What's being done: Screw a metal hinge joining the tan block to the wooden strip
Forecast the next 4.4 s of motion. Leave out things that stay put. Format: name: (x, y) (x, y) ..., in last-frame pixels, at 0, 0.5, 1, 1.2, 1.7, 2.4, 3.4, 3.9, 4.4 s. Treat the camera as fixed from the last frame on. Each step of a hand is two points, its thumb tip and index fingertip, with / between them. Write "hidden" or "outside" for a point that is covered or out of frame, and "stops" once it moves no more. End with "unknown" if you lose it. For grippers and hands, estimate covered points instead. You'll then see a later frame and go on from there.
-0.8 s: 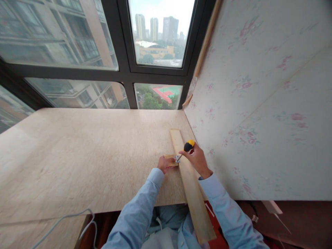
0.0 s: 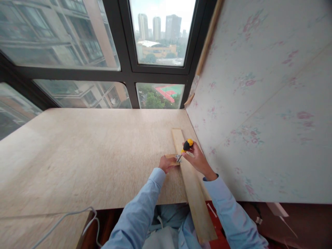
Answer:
black and yellow screwdriver: (186, 147) (187, 149) (187, 148) (189, 150) (191, 150) (197, 150) (199, 160) stops
small tan wooden block: (172, 160) (172, 160) (172, 160) (172, 160) (172, 160) (172, 160) (184, 158) (185, 157) (187, 153)
right hand: (183, 152)/(185, 142) (183, 154)/(184, 142) (183, 154)/(184, 141) (180, 153)/(186, 141) (182, 151)/(188, 142) (193, 149)/(194, 143) (199, 159)/(198, 153) (188, 167)/(189, 157) (191, 162)/(192, 153)

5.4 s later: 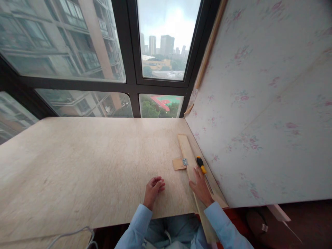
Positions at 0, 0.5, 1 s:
long wooden strip: (195, 185) (196, 182) (194, 175)
left hand: (164, 180)/(161, 179) (153, 186)/(153, 192) (137, 185)/(134, 195)
right hand: (191, 180)/(192, 168) (188, 174)/(186, 165) (153, 178)/(155, 186)

